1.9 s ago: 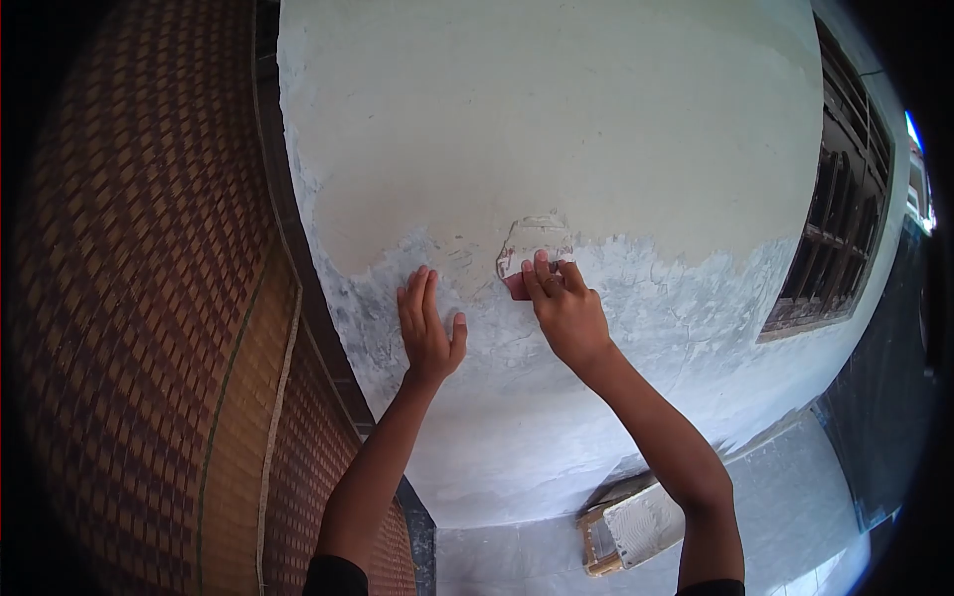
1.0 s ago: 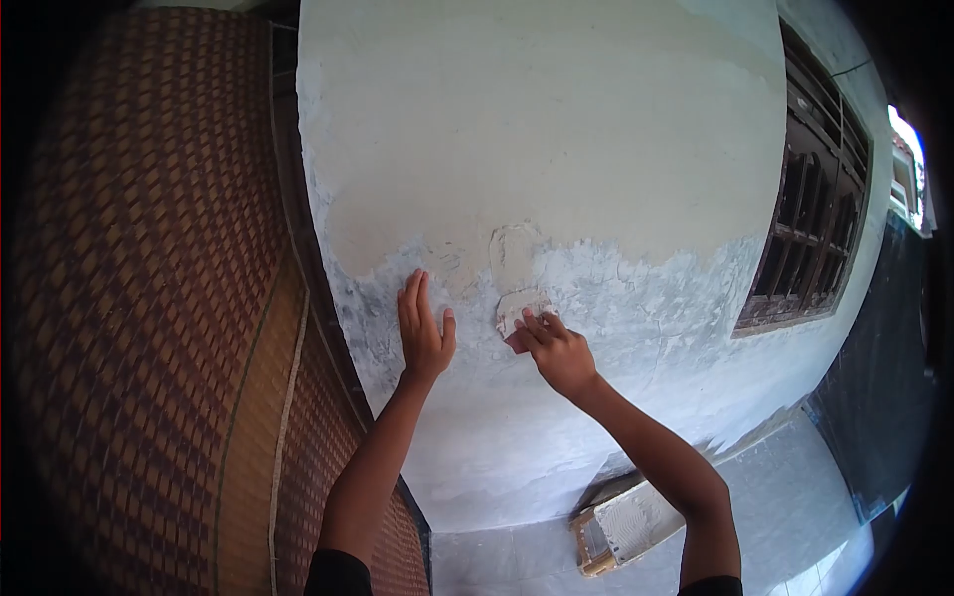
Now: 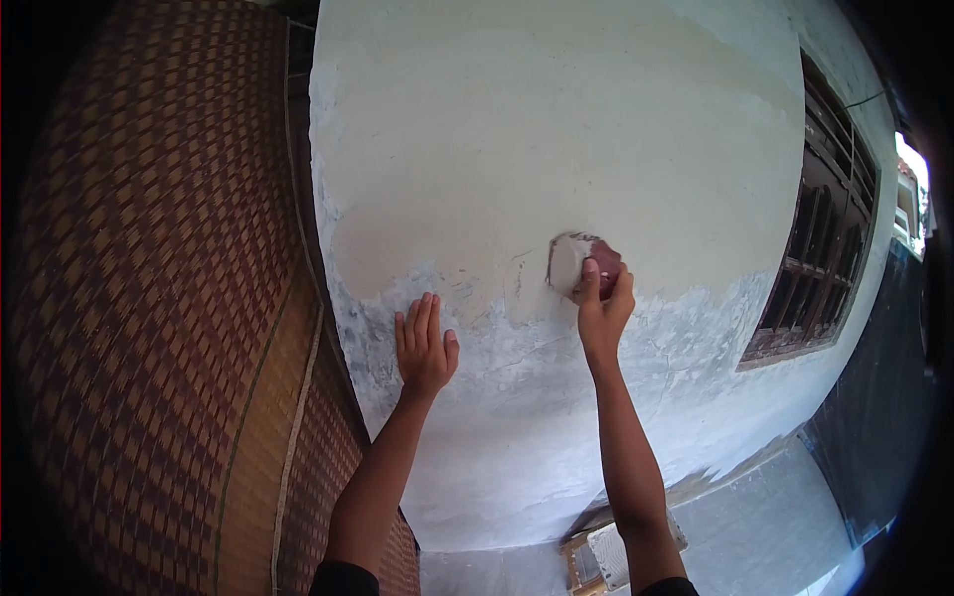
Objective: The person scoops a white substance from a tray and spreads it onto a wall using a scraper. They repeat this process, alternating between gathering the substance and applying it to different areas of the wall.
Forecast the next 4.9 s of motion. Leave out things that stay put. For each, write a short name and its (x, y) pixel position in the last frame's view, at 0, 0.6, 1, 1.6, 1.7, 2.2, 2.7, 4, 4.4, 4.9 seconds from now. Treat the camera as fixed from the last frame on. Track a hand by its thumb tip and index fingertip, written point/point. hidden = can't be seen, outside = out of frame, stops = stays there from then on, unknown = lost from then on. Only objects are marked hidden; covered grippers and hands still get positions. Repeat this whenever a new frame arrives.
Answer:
reddish plastic scraper: (583, 267) (601, 267) (584, 267) (602, 252) (617, 254) (556, 265) (630, 253) (562, 263) (569, 264) (629, 264)
right hand: (590, 262)/(594, 265) (606, 264)/(614, 262) (595, 264)/(596, 262) (612, 247)/(616, 250) (630, 249)/(625, 247) (566, 261)/(582, 257) (633, 247)/(633, 249) (572, 261)/(585, 258) (577, 260)/(589, 260) (642, 264)/(641, 262)

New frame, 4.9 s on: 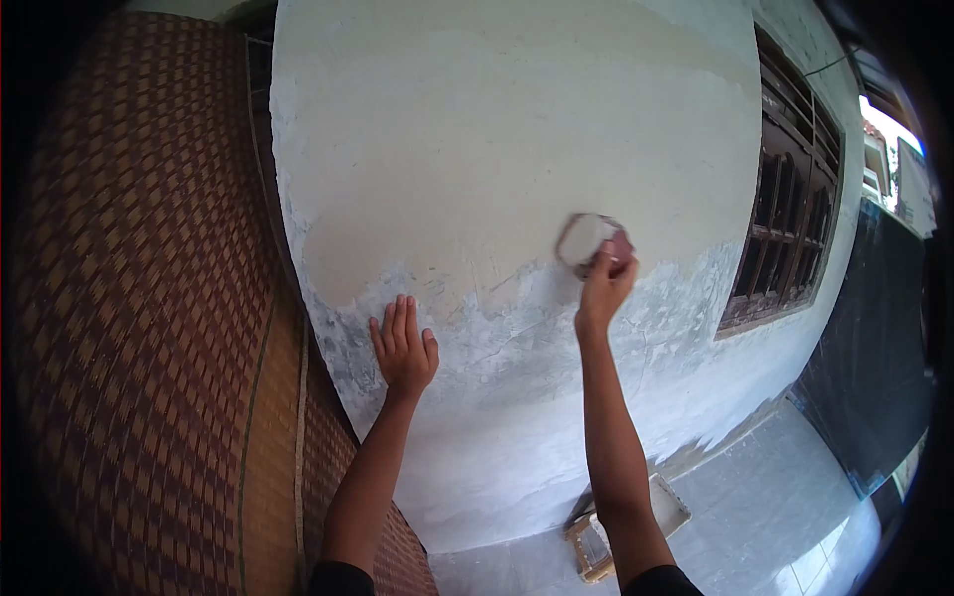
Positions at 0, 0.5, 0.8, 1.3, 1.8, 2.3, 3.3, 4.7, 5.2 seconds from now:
reddish plastic scraper: (595, 246) (530, 244) (587, 242) (554, 261) (611, 264) (521, 275) (512, 291) (505, 260) (664, 248)
right hand: (608, 244)/(607, 243) (543, 238)/(552, 232) (600, 237)/(599, 238) (567, 256)/(573, 250) (624, 260)/(621, 257) (535, 270)/(536, 265) (525, 287)/(528, 276) (517, 253)/(521, 243) (674, 244)/(674, 247)

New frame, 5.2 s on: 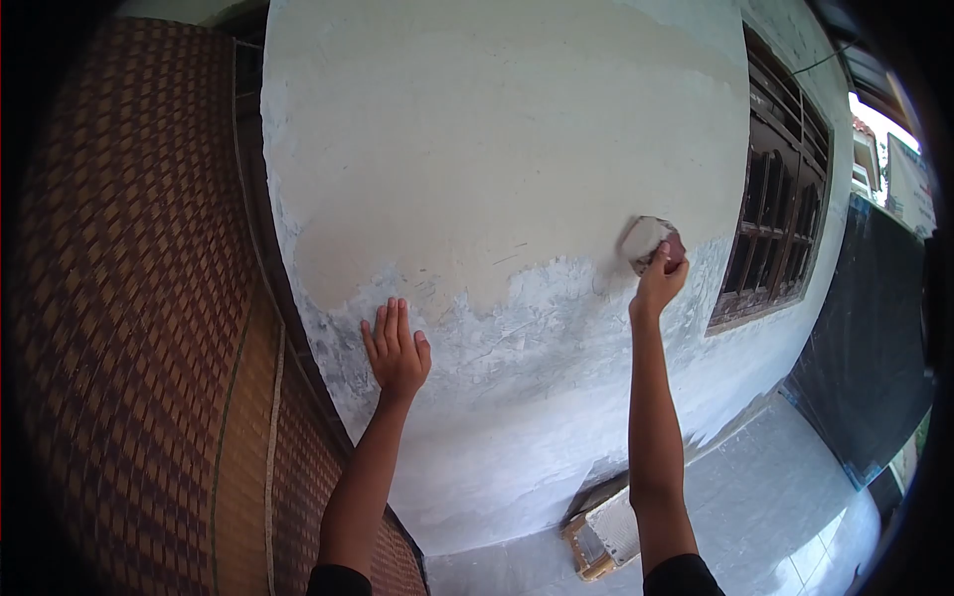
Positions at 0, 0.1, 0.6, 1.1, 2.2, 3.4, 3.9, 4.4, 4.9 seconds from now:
reddish plastic scraper: (653, 246) (607, 243) (529, 253) (526, 241) (533, 272) (567, 248) (541, 256) (583, 253) (551, 253)
right hand: (663, 242)/(664, 245) (622, 238)/(622, 238) (541, 244)/(548, 239) (535, 235)/(538, 230) (551, 284)/(558, 285) (578, 244)/(578, 236) (556, 250)/(558, 240) (598, 247)/(597, 240) (563, 252)/(566, 256)

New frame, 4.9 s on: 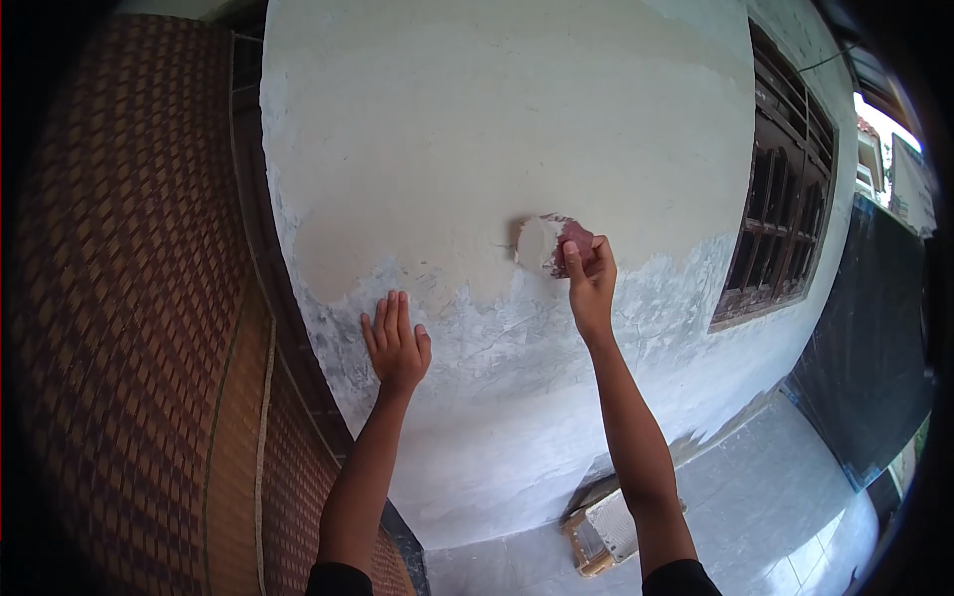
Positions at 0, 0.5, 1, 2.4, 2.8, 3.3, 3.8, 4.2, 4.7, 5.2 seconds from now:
reddish plastic scraper: (555, 246) (584, 233) (577, 238) (626, 251) (573, 244) (579, 236) (585, 250) (518, 252) (497, 255) (506, 255)
right hand: (566, 245)/(570, 249) (601, 229)/(600, 230) (596, 235)/(596, 234) (645, 249)/(644, 246) (589, 237)/(586, 238) (593, 230)/(592, 233) (600, 247)/(597, 246) (535, 246)/(537, 241) (514, 247)/(519, 240) (524, 248)/(525, 242)

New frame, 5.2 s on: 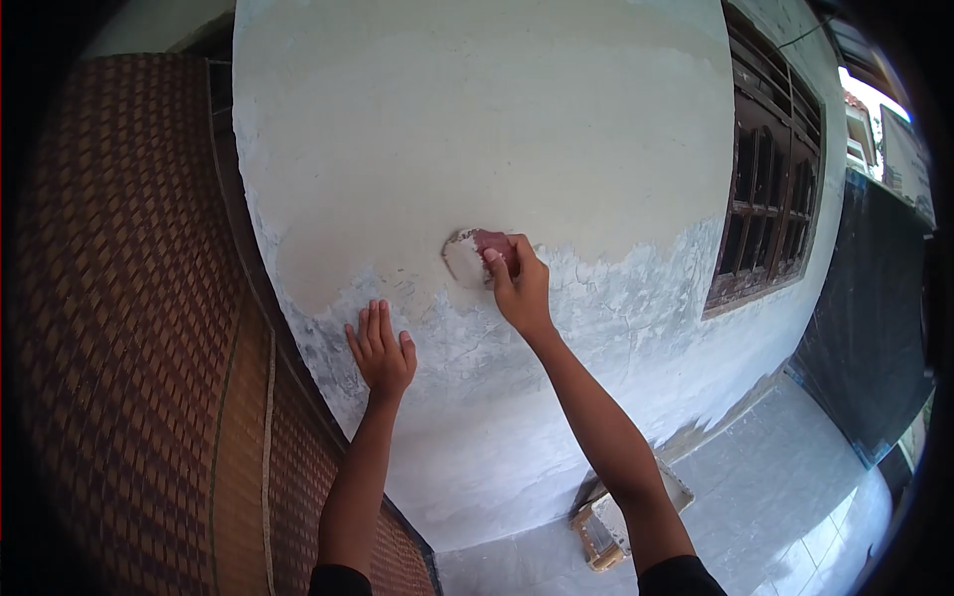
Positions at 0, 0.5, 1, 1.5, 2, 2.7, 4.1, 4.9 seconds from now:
reddish plastic scraper: (479, 258) (526, 251) (581, 255) (603, 247) (575, 242) (623, 246) (667, 340) (668, 502)
right hand: (496, 249)/(497, 243) (541, 244)/(544, 239) (596, 249)/(593, 246) (618, 244)/(616, 241) (592, 237)/(590, 230) (633, 239)/(632, 237) (682, 334)/(676, 331) (675, 496)/(675, 495)

